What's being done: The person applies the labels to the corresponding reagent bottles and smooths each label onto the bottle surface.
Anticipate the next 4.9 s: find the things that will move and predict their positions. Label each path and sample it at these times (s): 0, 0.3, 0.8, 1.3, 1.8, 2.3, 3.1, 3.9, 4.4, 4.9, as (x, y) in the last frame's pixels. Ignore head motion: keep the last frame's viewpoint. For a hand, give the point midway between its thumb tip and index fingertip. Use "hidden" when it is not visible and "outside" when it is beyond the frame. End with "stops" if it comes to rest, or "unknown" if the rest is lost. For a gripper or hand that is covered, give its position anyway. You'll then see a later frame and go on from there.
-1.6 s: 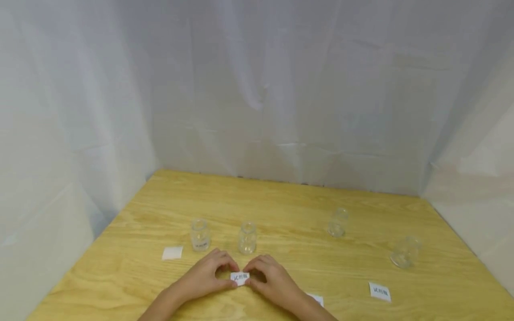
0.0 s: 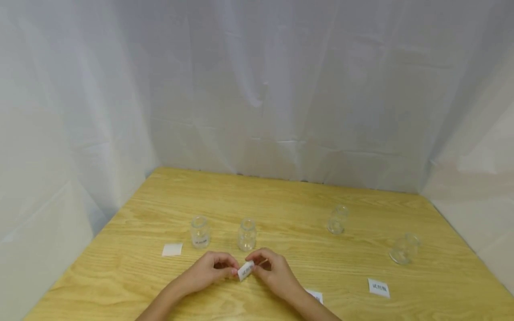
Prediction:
white printed sticker label: (246, 270) (246, 271) (245, 270) (243, 270) (245, 269) (247, 262) (248, 257) (252, 251) stops
blank label backing paper: hidden hidden hidden hidden hidden (242, 262) (236, 258) (232, 257) (231, 277) (229, 280)
left hand: (233, 267) (233, 267) (233, 267) (238, 268) (238, 265) (234, 258) (226, 251) (221, 249) (220, 265) (218, 266)
right hand: (244, 261) (243, 261) (243, 261) (239, 266) (240, 265) (245, 258) (248, 253) (255, 249) stops

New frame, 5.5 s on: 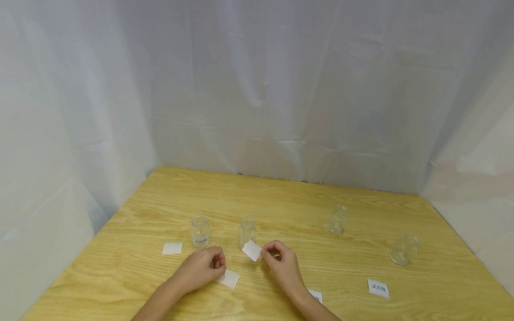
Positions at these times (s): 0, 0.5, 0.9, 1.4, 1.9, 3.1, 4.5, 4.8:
left hand: (219, 264) (237, 254) (245, 257) (245, 257) (242, 251) (235, 243) (235, 239) (236, 238)
right hand: (255, 249) (255, 249) (249, 253) (251, 250) (252, 249) (249, 242) stops

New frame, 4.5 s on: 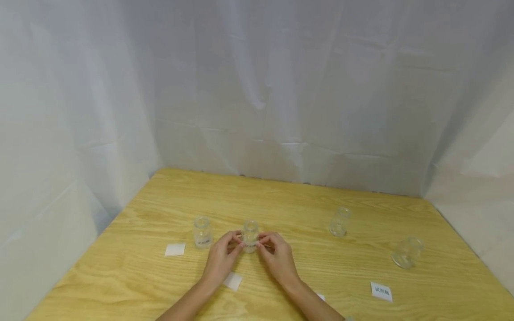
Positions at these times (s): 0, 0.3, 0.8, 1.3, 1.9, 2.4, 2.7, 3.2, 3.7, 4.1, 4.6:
left hand: (237, 241) (239, 240) (237, 240) (240, 233) (239, 234) (240, 236) (240, 237) (239, 236) (239, 234) (238, 231) (254, 216)
right hand: (251, 241) (252, 241) (253, 240) (248, 233) (250, 235) (249, 238) (247, 238) (251, 237) (251, 236) (252, 237) (291, 220)

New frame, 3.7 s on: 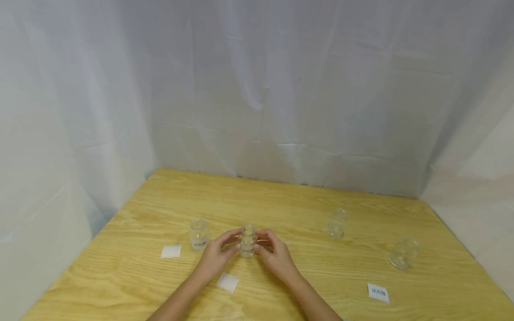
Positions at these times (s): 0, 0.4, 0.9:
left hand: (236, 236) (235, 232) (251, 217)
right hand: (248, 238) (249, 238) (288, 222)

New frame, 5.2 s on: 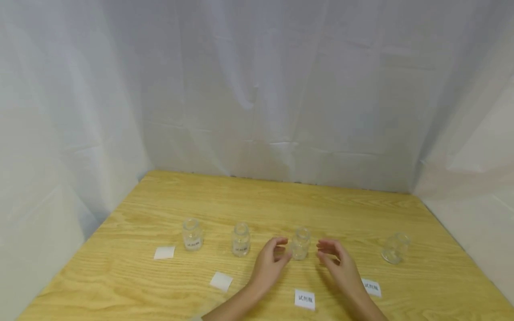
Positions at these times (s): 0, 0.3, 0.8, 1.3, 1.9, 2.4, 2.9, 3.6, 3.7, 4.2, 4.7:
white printed sticker label: (304, 299) (304, 299) (304, 295) (303, 289) (305, 279) stops
left hand: (283, 243) (292, 271) (293, 290) (293, 283) (290, 270) (292, 274) (294, 278) (293, 275) (293, 276) (294, 281) (293, 276)
right hand: (309, 244) (307, 274) (300, 290) (299, 282) (301, 269) (299, 274) (295, 279) (297, 276) (297, 276) (296, 278) (299, 274)

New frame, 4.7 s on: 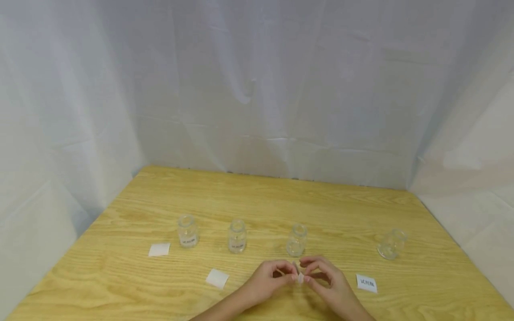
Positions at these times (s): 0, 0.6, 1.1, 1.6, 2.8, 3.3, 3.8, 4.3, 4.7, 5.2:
white printed sticker label: (300, 275) (302, 268) (304, 264) (311, 256) (309, 257) (304, 265) (306, 265) (305, 264) (301, 258) (299, 252)
blank label backing paper: hidden (295, 267) (291, 264) (292, 279) (289, 297) stops
left hand: (290, 273) (283, 261) (277, 255) (277, 265) (279, 272) (297, 267) (296, 266) (291, 261) (284, 251) (282, 240)
right hand: (296, 271) (301, 265) (304, 262) (312, 253) (311, 256) (303, 263) (304, 259) (303, 258) (300, 254) (297, 249)

